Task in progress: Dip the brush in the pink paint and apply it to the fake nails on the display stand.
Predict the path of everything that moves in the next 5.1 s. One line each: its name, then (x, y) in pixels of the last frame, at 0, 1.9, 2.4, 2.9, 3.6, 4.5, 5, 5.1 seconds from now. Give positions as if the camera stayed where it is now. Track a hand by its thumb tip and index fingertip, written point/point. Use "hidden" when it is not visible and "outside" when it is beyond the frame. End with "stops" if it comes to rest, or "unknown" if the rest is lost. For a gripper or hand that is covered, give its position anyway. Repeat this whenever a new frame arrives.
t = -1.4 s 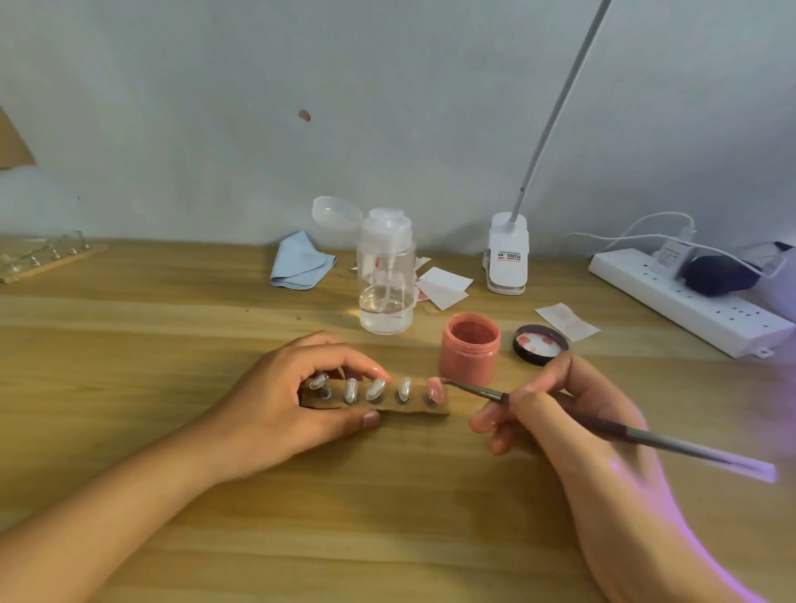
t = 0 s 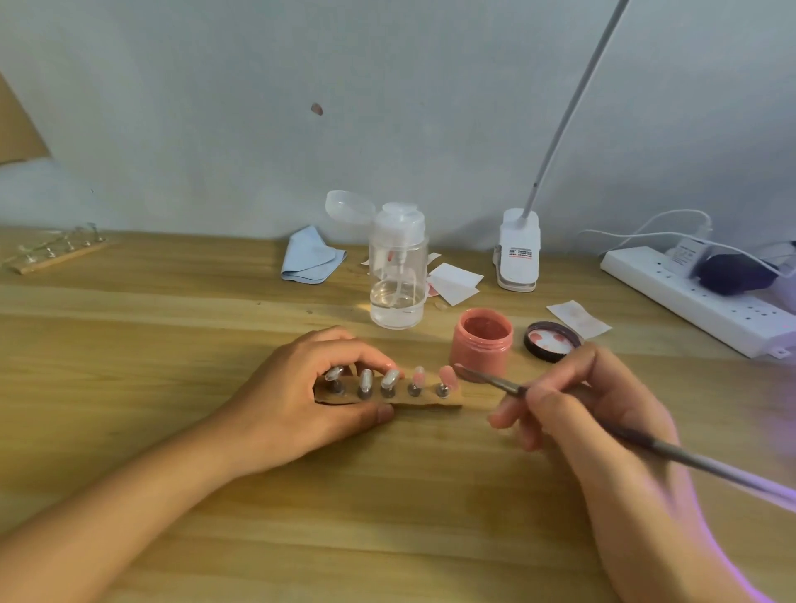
nail art brush: (629, 435) (641, 462) (635, 459) (629, 456) (624, 453) (623, 453) (609, 455) (611, 445)
right hand: (515, 390)/(542, 406) (541, 402)/(553, 416) unknown

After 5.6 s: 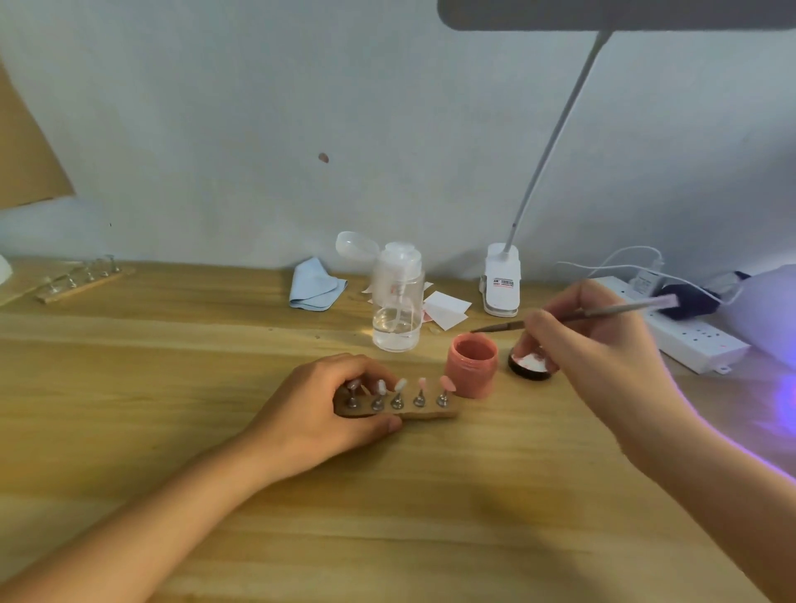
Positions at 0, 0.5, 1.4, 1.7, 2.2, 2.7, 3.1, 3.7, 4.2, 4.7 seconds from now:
nail art brush: (576, 316) (521, 328) (575, 352) (601, 438) (580, 440) (592, 443) (582, 453) (583, 441) (594, 452) (582, 458)
cardboard display stand with five fake nails: (398, 403) (401, 414) (411, 412) (419, 409) (423, 411) (421, 411) (421, 411) (421, 410) (417, 408) (414, 409)
left hand: (399, 423)/(398, 390) (408, 438)/(392, 399) (400, 432)/(395, 404) (406, 428)/(402, 402) (406, 427)/(405, 403) (406, 425)/(407, 401) (406, 425)/(407, 401) (407, 424)/(406, 404) (404, 419)/(404, 398) (400, 420)/(399, 396)
right hand: (526, 318)/(535, 321) (490, 334)/(499, 339) (532, 341)/(528, 339) (506, 397)/(525, 409) (497, 415)/(501, 419) (505, 414)/(511, 416) (491, 422)/(499, 422) (492, 412)/(503, 415) (507, 416)/(516, 413) (494, 423)/(502, 419)

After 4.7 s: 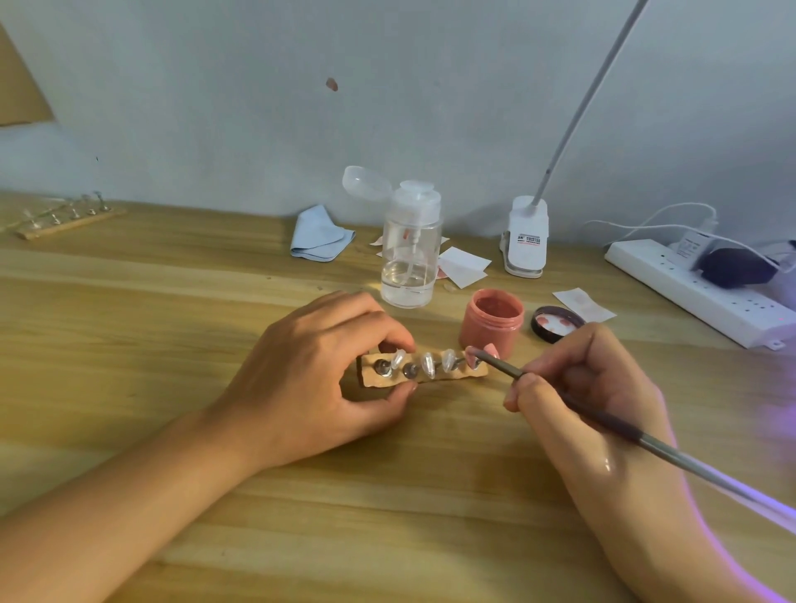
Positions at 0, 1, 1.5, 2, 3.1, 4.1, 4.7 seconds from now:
nail art brush: (633, 434) (646, 435) (639, 397) (627, 427) (620, 429) (631, 432) (627, 440)
left hand: (410, 379)/(409, 353) (412, 381)/(408, 354) (412, 382)/(406, 364) (417, 370)/(423, 344) stops
right hand: (523, 388)/(532, 383) (541, 399)/(546, 388) (552, 349)/(563, 357) (542, 369)/(551, 382) (532, 377)/(538, 382) (524, 377)/(539, 384) (497, 388)/(508, 396)

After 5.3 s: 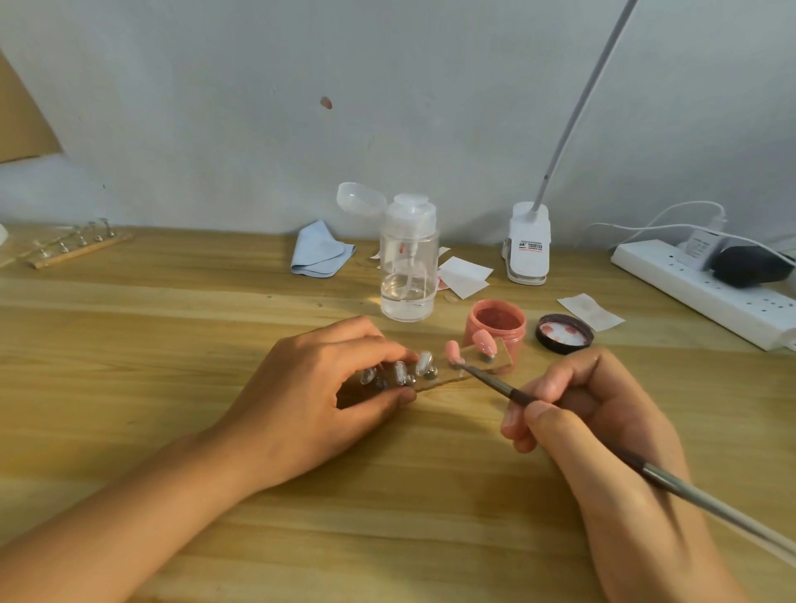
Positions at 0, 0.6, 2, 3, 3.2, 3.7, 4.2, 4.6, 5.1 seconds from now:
nail art brush: (634, 463) (635, 458) (635, 453) (646, 459) (643, 451) (620, 456) (639, 453) (652, 451) (635, 453)
left hand: (412, 392)/(419, 364) (412, 391)/(419, 365) (413, 397)/(420, 368) (402, 395)/(415, 371) (404, 397)/(413, 373) (404, 400)/(408, 380) (404, 401)/(408, 381) (406, 399)/(409, 374) (409, 405)/(406, 382)
right hand: (526, 417)/(538, 406) (522, 396)/(543, 397) (516, 394)/(537, 391) (532, 390)/(546, 394) (530, 410)/(533, 396) (515, 425)/(514, 396) (530, 424)/(531, 408) (539, 418)/(535, 397) (522, 423)/(527, 406)

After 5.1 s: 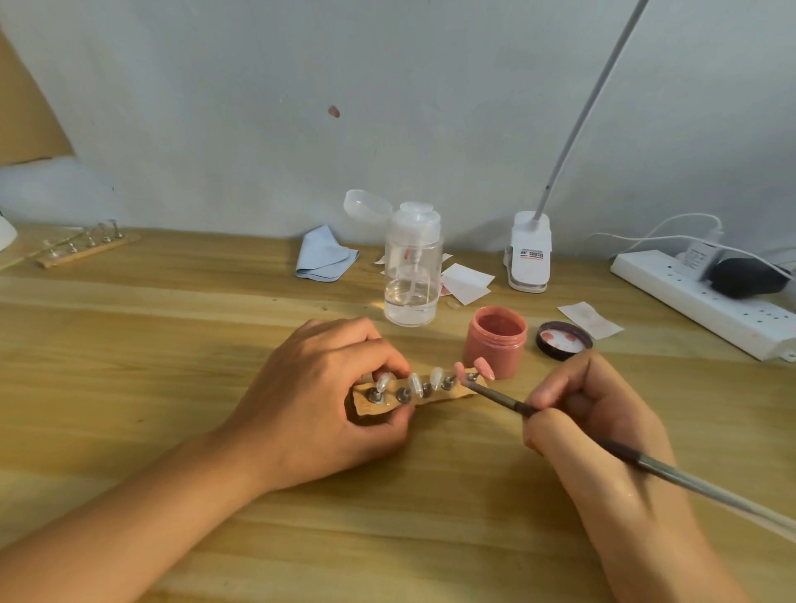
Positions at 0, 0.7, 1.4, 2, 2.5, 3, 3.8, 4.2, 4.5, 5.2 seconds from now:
nail art brush: (632, 456) (632, 460) (635, 449) (666, 433) (636, 364) (620, 366) (572, 304) (594, 308) (579, 312) (604, 432)
left hand: (412, 408)/(410, 385) (413, 407)/(411, 387) (409, 409)/(410, 383) (411, 398)/(415, 375) (411, 393)/(427, 361) (410, 405)/(416, 385) (418, 403)/(413, 379) stops
right hand: (523, 427)/(527, 410) (524, 429)/(530, 415) (527, 414)/(528, 399) (546, 357)/(583, 360) (590, 336)/(593, 347) (586, 341)/(591, 357) (544, 302)/(549, 310) (561, 299)/(559, 309) (545, 303)/(549, 313) (510, 384)/(522, 390)

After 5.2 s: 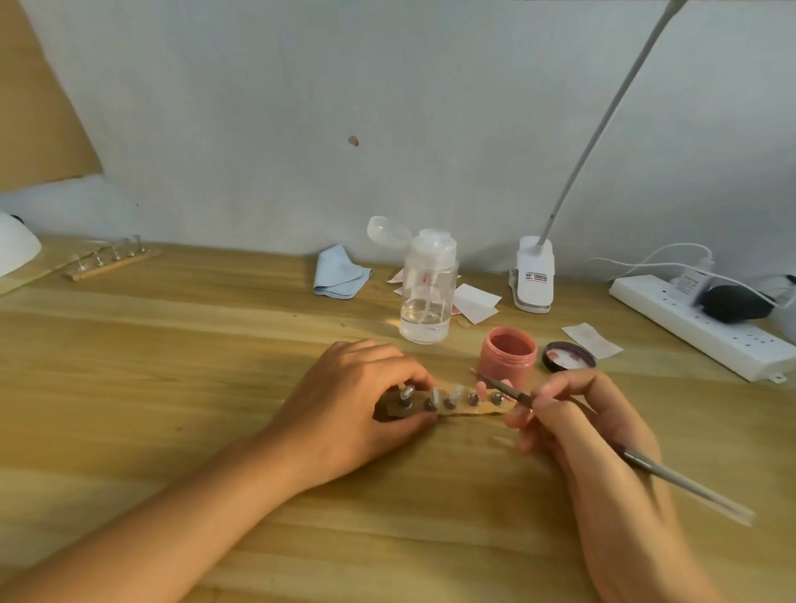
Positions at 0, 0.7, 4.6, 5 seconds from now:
nail art brush: (612, 445) (596, 457) hidden hidden
right hand: (524, 400)/(537, 406) (498, 411)/(521, 421) unknown

